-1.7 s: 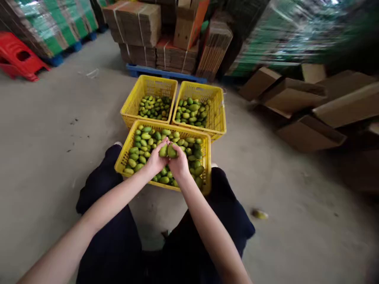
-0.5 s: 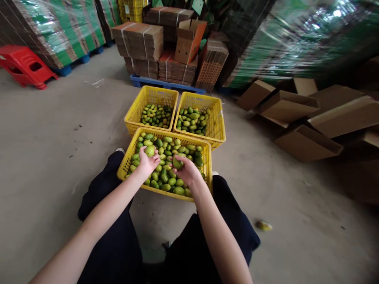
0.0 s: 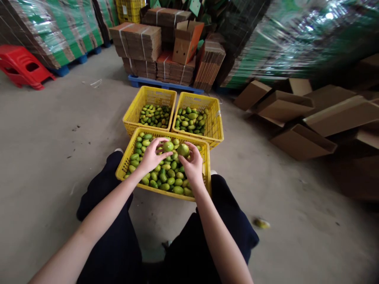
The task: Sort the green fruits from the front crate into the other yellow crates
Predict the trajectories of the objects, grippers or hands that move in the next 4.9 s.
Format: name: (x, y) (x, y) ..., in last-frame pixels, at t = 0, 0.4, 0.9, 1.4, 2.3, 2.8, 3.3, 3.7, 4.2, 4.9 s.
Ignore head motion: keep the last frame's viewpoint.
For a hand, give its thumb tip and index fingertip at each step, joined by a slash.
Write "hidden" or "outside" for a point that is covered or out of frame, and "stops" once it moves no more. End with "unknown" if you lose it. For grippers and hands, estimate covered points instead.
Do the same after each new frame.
green oval fruit: (168, 147) (170, 148) (168, 147) (157, 145) (156, 152) (157, 157) (156, 163) (186, 152) (183, 153) (181, 153)
light green oval fruit: (183, 149) (182, 151) (179, 153) (178, 150) (177, 163) (172, 153) (168, 148) (164, 145) (168, 149) (168, 148)
left hand: (174, 154)/(169, 142) (174, 153)/(173, 143) (172, 154)/(170, 142) (156, 140)/(161, 141) (158, 142)/(161, 145) (158, 148)/(161, 147) (166, 148)/(169, 144) (163, 143)/(165, 139) (174, 158)/(170, 144) (173, 156)/(169, 144)
right hand: (179, 155)/(184, 144) (180, 157)/(180, 147) (176, 158)/(178, 147) (183, 149)/(179, 144) (179, 145)/(174, 150) (170, 151)/(171, 146) (153, 163)/(153, 153) (187, 150)/(184, 142) (179, 156)/(180, 149) (176, 155)/(182, 148)

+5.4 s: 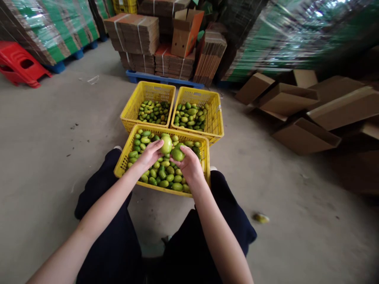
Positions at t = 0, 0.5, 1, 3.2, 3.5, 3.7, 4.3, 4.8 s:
green oval fruit: (178, 154) (178, 156) (181, 147) (148, 100) hidden hidden hidden hidden
light green oval fruit: (166, 144) (168, 147) (168, 146) (134, 153) (135, 154) (150, 161) (195, 102) hidden
left hand: (165, 140)/(168, 143) (167, 143)/(170, 142) (168, 155)/(170, 137) (134, 144)/(136, 140) (135, 147)/(134, 145) (150, 159)/(149, 157) (181, 108)/(182, 111) (149, 174)/(149, 175)
right hand: (180, 146)/(181, 147) (179, 144)/(181, 147) (175, 150)/(181, 140) (157, 119)/(157, 119) (164, 170)/(162, 169) (171, 176)/(168, 174) (176, 186)/(177, 181) (175, 193)/(177, 188)

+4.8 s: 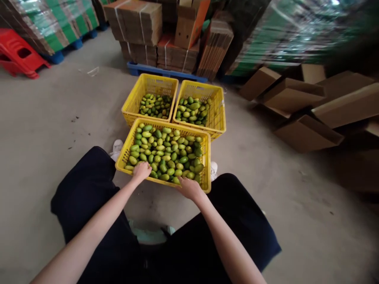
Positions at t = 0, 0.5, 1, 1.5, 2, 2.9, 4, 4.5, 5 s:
pale yellow-green fruit: hidden hidden (164, 161) (203, 157) (206, 156) (181, 135) (177, 145) (179, 142) (182, 139)
bright green oval fruit: hidden hidden hidden hidden hidden (167, 133) (165, 138) (177, 139) (192, 140)
left hand: (150, 167)/(150, 168) (150, 168)/(149, 169) (151, 167)/(149, 169) (149, 172)/(147, 170) (162, 173)/(166, 168) (172, 140)/(169, 128) (166, 130)/(172, 134) (176, 141)/(175, 135) (174, 144)/(173, 137)
right hand: (176, 186)/(178, 182) (160, 150)/(165, 148) (161, 164)/(165, 162) (203, 154)/(197, 156) (208, 151)/(204, 148) (176, 139)/(179, 128) (178, 137)/(172, 137) (172, 135)/(167, 136) (193, 125)/(179, 129)

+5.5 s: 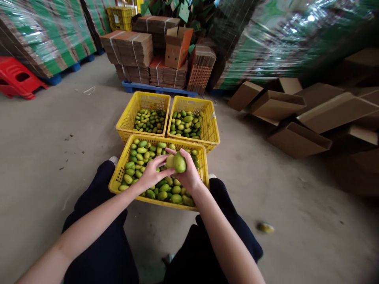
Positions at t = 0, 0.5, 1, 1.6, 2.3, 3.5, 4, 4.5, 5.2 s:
pale yellow-green fruit: (171, 162) (159, 152) (159, 155) (159, 156) (160, 159) (156, 163) (151, 158) (152, 158) (154, 152)
bright green oval fruit: (179, 163) (183, 153) (171, 156) (172, 157) (173, 163) (175, 165) (176, 164) (176, 164) (176, 157)
left hand: (177, 171)/(175, 158) (166, 159)/(158, 147) (164, 161)/(161, 151) (163, 160)/(162, 153) (161, 152)/(164, 154) (154, 154)/(158, 145) (150, 148)/(154, 140) (149, 149)/(156, 140) (150, 149)/(158, 145)
right hand: (180, 149)/(166, 151) (177, 153)/(180, 149) (166, 162)/(170, 153) (169, 163)/(169, 155) (172, 152)/(173, 154) (179, 157)/(178, 152) (180, 152)/(180, 151) stops

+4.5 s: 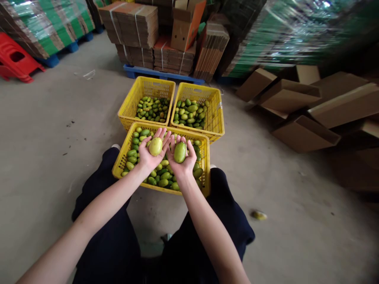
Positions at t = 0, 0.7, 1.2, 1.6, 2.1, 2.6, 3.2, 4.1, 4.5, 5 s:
pale yellow-green fruit: (156, 146) (158, 140) (167, 138) (168, 134) (159, 137) (160, 139) (158, 146) (158, 150) (158, 142) (154, 140)
bright green oval fruit: (180, 152) (180, 145) (186, 139) (186, 137) (185, 145) (180, 147) (178, 151) (177, 159) (178, 150) (167, 158)
left hand: (153, 137)/(160, 127) (154, 136)/(161, 133) (168, 140)/(159, 128) (169, 142)/(165, 125) (162, 130)/(164, 133) (158, 130)/(164, 132) (158, 133)/(161, 138) (155, 130)/(160, 146) (156, 137)/(162, 137) (153, 136)/(160, 131)
right hand: (185, 140)/(184, 140) (184, 138)/(183, 139) (183, 146)/(195, 130) (181, 144)/(191, 132) (183, 140)/(187, 137) (181, 139)/(181, 140) (178, 140)/(174, 143) (176, 143)/(173, 151) (181, 141)/(177, 142) (165, 153)/(164, 152)

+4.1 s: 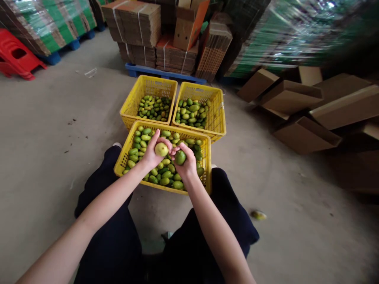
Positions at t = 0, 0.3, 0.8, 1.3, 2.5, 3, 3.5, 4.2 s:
pale yellow-green fruit: (161, 149) (161, 141) (157, 139) (135, 136) (202, 112) hidden hidden hidden
bright green oval fruit: (180, 158) (181, 149) (170, 157) (147, 79) hidden hidden hidden hidden
left hand: (158, 129)/(164, 145) (159, 136)/(165, 136) (156, 134)/(163, 130) (134, 132)/(140, 126) (195, 104)/(194, 108) (146, 174)/(146, 177) (148, 174)/(147, 175) (156, 168)/(156, 167)
right hand: (179, 142)/(176, 150) (184, 140)/(180, 141) (168, 152)/(167, 151) (152, 119)/(152, 125) (175, 187)/(170, 188) (174, 184)/(175, 184) (162, 174)/(164, 168) (231, 150)/(221, 149)

